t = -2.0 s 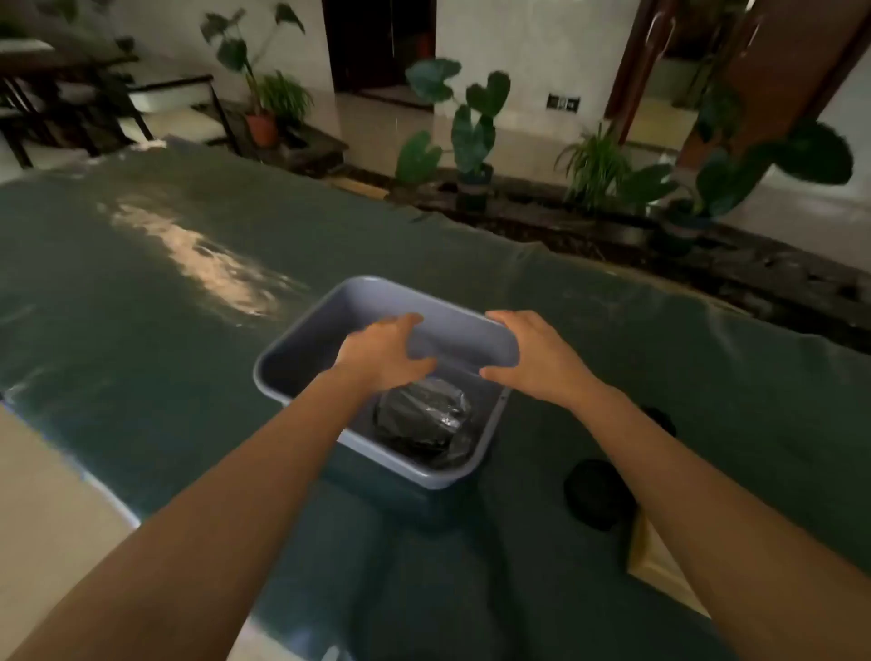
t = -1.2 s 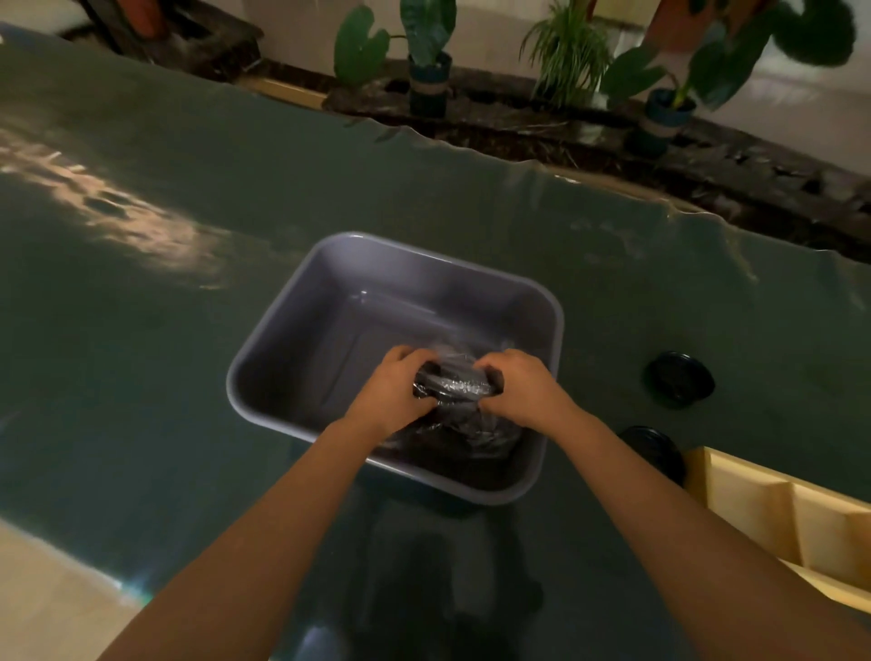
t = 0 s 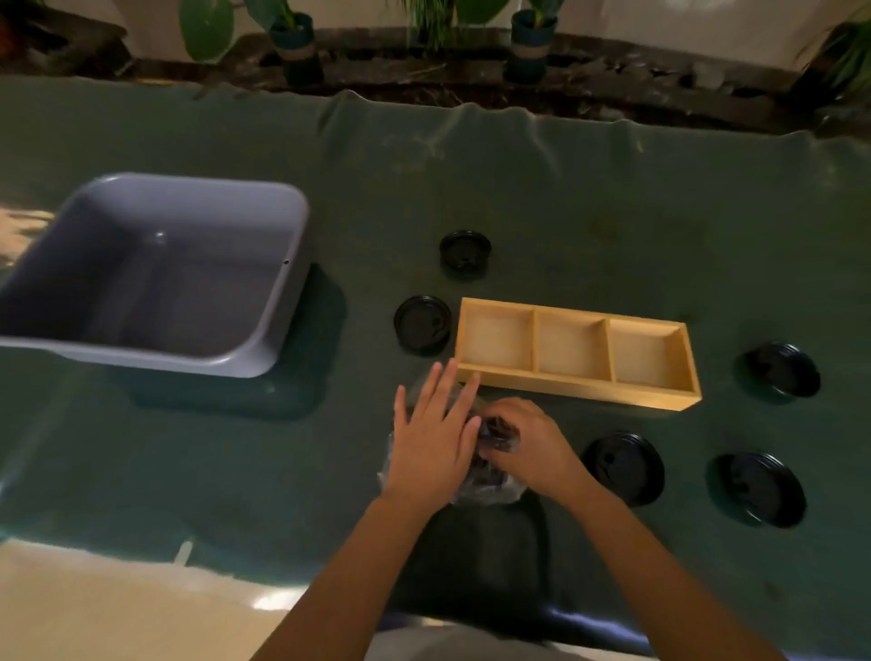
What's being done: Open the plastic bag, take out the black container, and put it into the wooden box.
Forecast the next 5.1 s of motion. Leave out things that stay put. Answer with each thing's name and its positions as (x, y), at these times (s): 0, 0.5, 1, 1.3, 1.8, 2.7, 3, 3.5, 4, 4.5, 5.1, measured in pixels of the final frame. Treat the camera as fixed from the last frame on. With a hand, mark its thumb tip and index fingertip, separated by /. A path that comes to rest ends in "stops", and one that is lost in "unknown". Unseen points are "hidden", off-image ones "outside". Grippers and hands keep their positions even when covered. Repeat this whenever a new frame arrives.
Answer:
clear plastic bag: (465, 461) (475, 448) (493, 450) (498, 450) (506, 454) (514, 455) (515, 461) (516, 467) (521, 491) (512, 485) (514, 485)
stack of black lids: hidden hidden hidden hidden hidden (513, 477) (513, 477) (513, 477) (513, 477) (519, 459) (549, 476)
left hand: (471, 412)/(471, 371) (470, 419)/(468, 395) (463, 412)/(461, 391) (464, 414)/(461, 392) (464, 416)/(459, 394) (452, 405)/(456, 365) (465, 438)/(462, 392) (459, 428)/(469, 387) (468, 442)/(463, 397) (469, 441)/(456, 400) (464, 437)/(449, 398)
right hand: (477, 453)/(470, 417) (525, 454)/(523, 448) (613, 442)/(596, 457) (585, 452)/(578, 436) (595, 454)/(589, 462) (587, 438)/(549, 408) (717, 422)/(599, 418) (620, 502)/(586, 478) (515, 468)/(516, 440) (511, 454)/(528, 418) (526, 490)/(553, 436)

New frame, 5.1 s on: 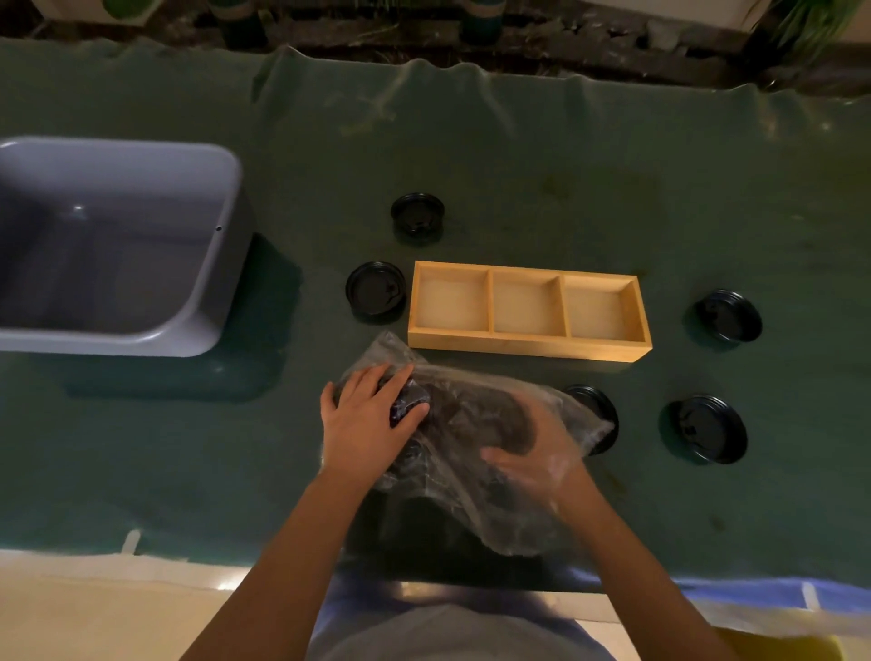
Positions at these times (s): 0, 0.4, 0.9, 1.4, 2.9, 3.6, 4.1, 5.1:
clear plastic bag: (470, 443) (479, 433) (483, 438) (486, 428) (470, 439) (468, 434) (471, 440) (478, 436)
stack of black lids: (493, 425) (609, 389) (482, 274) (446, 292) (450, 298) stops
stack of black lids: hidden hidden hidden hidden (421, 406) (427, 403) (458, 409) (685, 360)
stack of black lids: hidden hidden hidden hidden hidden hidden (376, 403) (397, 419)
left hand: (419, 400)/(403, 362) (417, 397)/(398, 361) (420, 397)/(399, 359) (420, 397)/(400, 357) (370, 412)/(371, 376) (386, 412)/(370, 374) (386, 414)/(377, 366) (419, 428)/(398, 355)
right hand: (481, 446)/(507, 392) (616, 406)/(630, 355) (491, 285)/(503, 251) (451, 286)/(460, 276) (424, 431)/(423, 400) (417, 411)/(416, 373) (454, 419)/(473, 378) (706, 410)/(711, 346)

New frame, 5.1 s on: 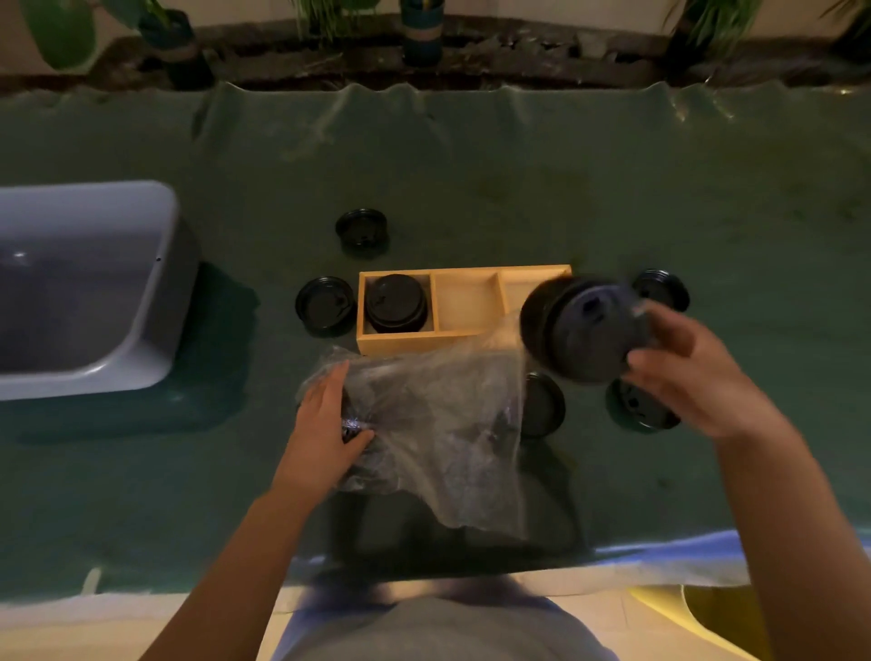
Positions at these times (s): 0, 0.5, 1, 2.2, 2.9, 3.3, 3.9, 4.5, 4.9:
clear plastic bag: (429, 429) (452, 446) (448, 444) (408, 429) (412, 433) (411, 438) (400, 436) (391, 451) (390, 453)
stack of black lids: (585, 328) (464, 288) (467, 296) stops
stack of black lids: (348, 423) (354, 420) hidden (336, 440) (347, 432) (359, 426) (388, 430) (431, 454) (555, 412)
left hand: (372, 429)/(344, 360) (376, 432)/(347, 375) (373, 430)/(347, 369) (300, 417)/(301, 407) (315, 435)/(316, 406) (322, 429)/(260, 417) (289, 434)/(295, 427) (423, 494)/(402, 399) (419, 494)/(398, 407)
right hand: (613, 372)/(608, 314) (471, 290)/(476, 285) (481, 291)/(505, 311) (442, 431)/(430, 431) (343, 441)/(355, 392) (332, 430)/(365, 371) (387, 411)/(376, 391) (437, 464)/(441, 422) (568, 416)/(562, 391)

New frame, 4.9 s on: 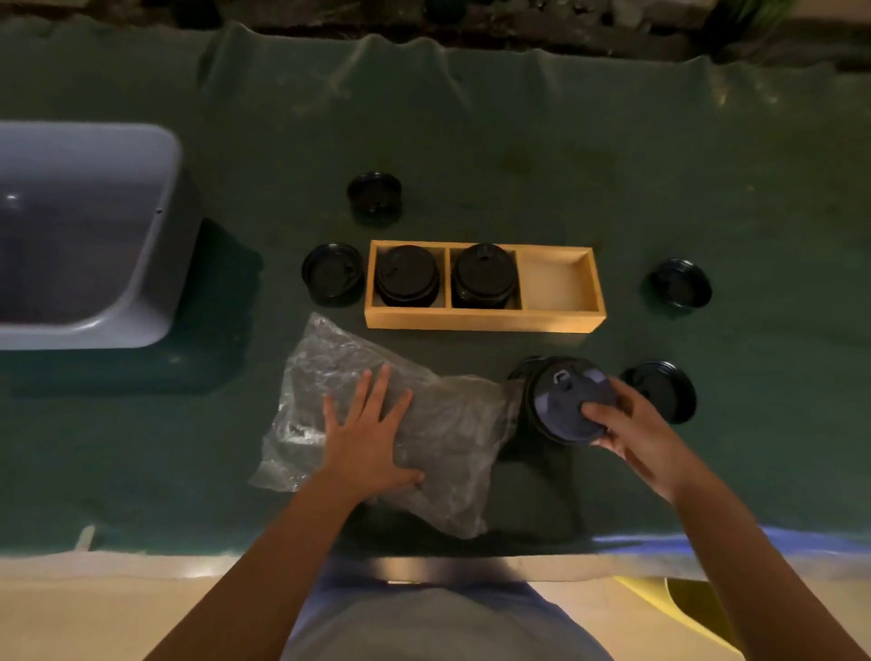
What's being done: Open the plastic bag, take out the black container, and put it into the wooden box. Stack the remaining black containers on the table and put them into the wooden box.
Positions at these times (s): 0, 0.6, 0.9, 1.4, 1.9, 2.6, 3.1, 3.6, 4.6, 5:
stack of black lids: (568, 399) (574, 330) (567, 316) (574, 270) (565, 274) stops
black round lid: (527, 377) (527, 377) (527, 377) (527, 377) (527, 377) (543, 389) (615, 359) (661, 344) (643, 312) (652, 293)
black round lid: (663, 390) (663, 390) (663, 390) (663, 390) (663, 390) (666, 390) (703, 350) (677, 340) (653, 309) hidden
black round lid: (680, 285) (680, 285) (680, 285) (680, 285) (680, 285) (680, 285) (680, 285) (680, 285) (680, 301) (627, 296)
left hand: (422, 472)/(405, 383) (543, 309)/(520, 287) (540, 303)/(536, 302) (554, 271)/(554, 280) (546, 283)/(564, 287) (519, 377)/(517, 377) (580, 362)/(578, 355) (631, 338)/(624, 329) (610, 315)/(604, 305) (618, 296)/(605, 269)
right hand: (581, 405)/(577, 379) (582, 345)/(581, 307) (596, 312)/(587, 299) (586, 260)/(583, 247) (570, 269)/(571, 258) (672, 381)/(666, 364) (694, 333)/(706, 339) (667, 321)/(684, 326) (695, 282)/(712, 285) (643, 274)/(668, 276)

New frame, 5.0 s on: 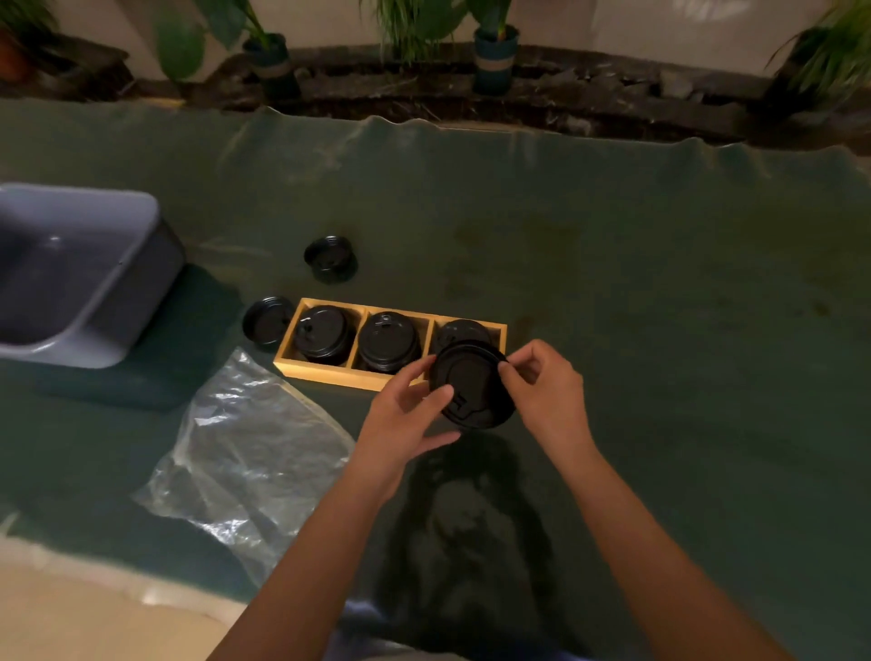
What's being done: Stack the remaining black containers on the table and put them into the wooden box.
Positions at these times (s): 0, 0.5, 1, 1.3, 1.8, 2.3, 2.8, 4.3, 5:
black round lid: (470, 386) (246, 351) (158, 328) (180, 331) (210, 293) (223, 294) (223, 296) (278, 369) (315, 322)
black round lid: (471, 383) (263, 354) (174, 333) (193, 335) hidden hidden hidden hidden hidden
black round lid: (269, 322) (269, 322) (266, 319) (242, 281) (205, 289) (217, 290) (218, 292) hidden hidden
left hand: (440, 384)/(433, 356) (228, 352)/(235, 332) (145, 336)/(146, 320) (164, 334)/(169, 320) (187, 288)/(209, 282) (207, 302)/(213, 283) (209, 301)/(210, 283) (253, 366)/(267, 357) (291, 319)/(296, 315)
right hand: (495, 362)/(504, 369) (288, 322)/(295, 324) (286, 308)/(287, 298) (273, 264)/(274, 263) (242, 274)/(242, 273) (329, 237)/(352, 241) (332, 249)/(337, 245) (295, 378)/(301, 361) (329, 325)/(338, 307)

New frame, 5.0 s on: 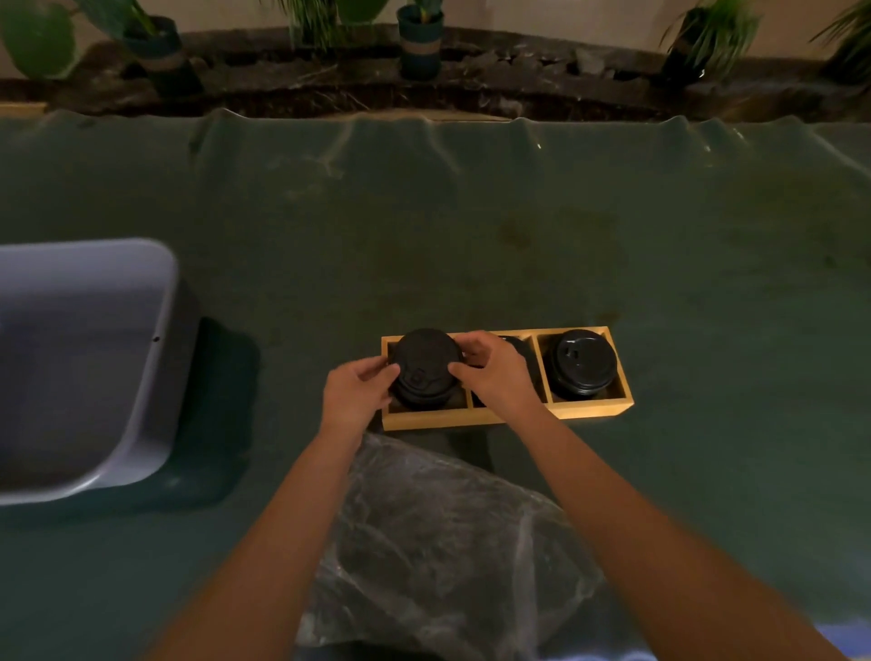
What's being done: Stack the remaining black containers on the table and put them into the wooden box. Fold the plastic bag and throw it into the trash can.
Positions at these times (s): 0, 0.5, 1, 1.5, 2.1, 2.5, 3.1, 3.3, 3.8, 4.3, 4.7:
clear plastic bag: (449, 552) (449, 552) (429, 542) (444, 361) (502, 276) (502, 300) (472, 339) (484, 337) (498, 317) (515, 332) (510, 341)
left hand: (394, 366)/(387, 359) (395, 362)/(387, 370) (307, 509)/(298, 536) (267, 390)/(259, 360) (322, 144)/(362, 186) (449, 244)/(397, 169) (412, 292)/(404, 182) (430, 308)/(400, 144) (400, 289)/(417, 276) (474, 237)/(287, 119) (474, 330)/(358, 235)
right hand: (448, 365)/(449, 342) (444, 359)/(450, 336) (442, 471)/(443, 456) (506, 333)/(504, 346) (679, 263)/(655, 276) (690, 239)/(697, 208) (666, 372)/(725, 178) (687, 363)/(767, 182) (688, 305)/(686, 297) (625, 284)/(609, 271) (622, 306)/(629, 268)

